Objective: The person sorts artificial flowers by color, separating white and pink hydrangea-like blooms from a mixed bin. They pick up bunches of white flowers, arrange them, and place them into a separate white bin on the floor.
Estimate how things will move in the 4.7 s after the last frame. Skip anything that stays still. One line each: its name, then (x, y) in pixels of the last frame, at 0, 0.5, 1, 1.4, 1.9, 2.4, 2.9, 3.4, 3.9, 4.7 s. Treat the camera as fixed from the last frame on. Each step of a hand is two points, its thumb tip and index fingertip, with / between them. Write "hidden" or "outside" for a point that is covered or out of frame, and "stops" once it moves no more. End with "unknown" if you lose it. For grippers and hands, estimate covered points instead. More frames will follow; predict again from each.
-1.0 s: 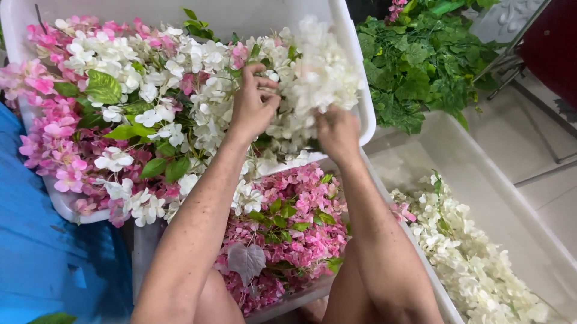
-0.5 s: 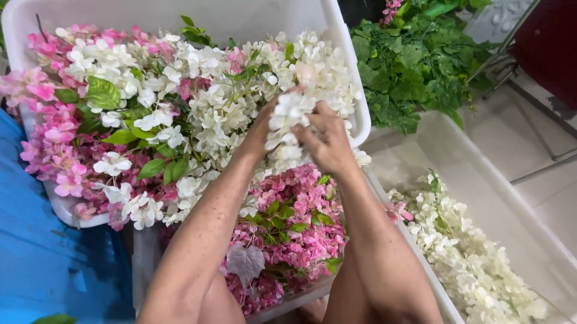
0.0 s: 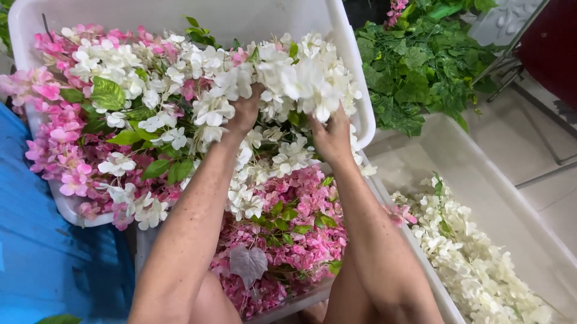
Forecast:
white artificial flower sprig: (287, 83) (300, 101) (310, 114) (381, 87) (330, 125) (327, 137) (312, 136) (322, 116) (317, 92) (296, 115)
left hand: (278, 85)/(279, 95) (289, 90)/(272, 80) (262, 123)/(268, 92) (264, 150)/(258, 142) (324, 172)/(335, 106) (306, 169)/(298, 132) (294, 163)/(310, 132) (280, 161)/(284, 140) (267, 127)/(266, 107) (264, 118)/(263, 126)
right hand: (311, 121)/(314, 101) (325, 104)/(324, 100) (356, 99)/(356, 96) (437, 87)/(423, 83) (356, 102)/(331, 102) (322, 97)/(325, 95) (324, 96)/(332, 90) (354, 89)/(354, 87) (324, 115)/(384, 61) (294, 138)/(317, 86)

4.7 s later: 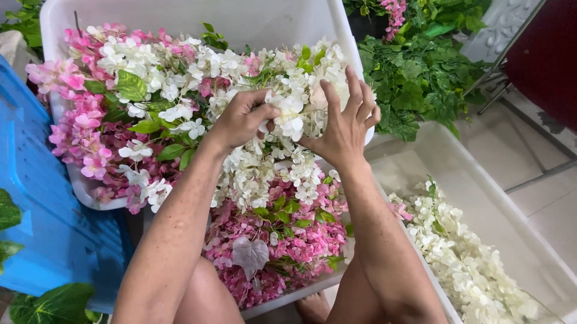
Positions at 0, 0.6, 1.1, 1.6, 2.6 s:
white artificial flower sprig: (305, 108) (339, 125) (424, 142) (501, 214) (473, 255)
left hand: (278, 108)/(277, 116) (319, 130)/(313, 118) (376, 123)/(395, 119) (468, 184)/(484, 188) (459, 275)/(467, 259)
right hand: (300, 131)/(324, 84) (376, 137)/(360, 99) (448, 155)/(456, 122) (515, 237)/(541, 217) (474, 278)/(489, 277)

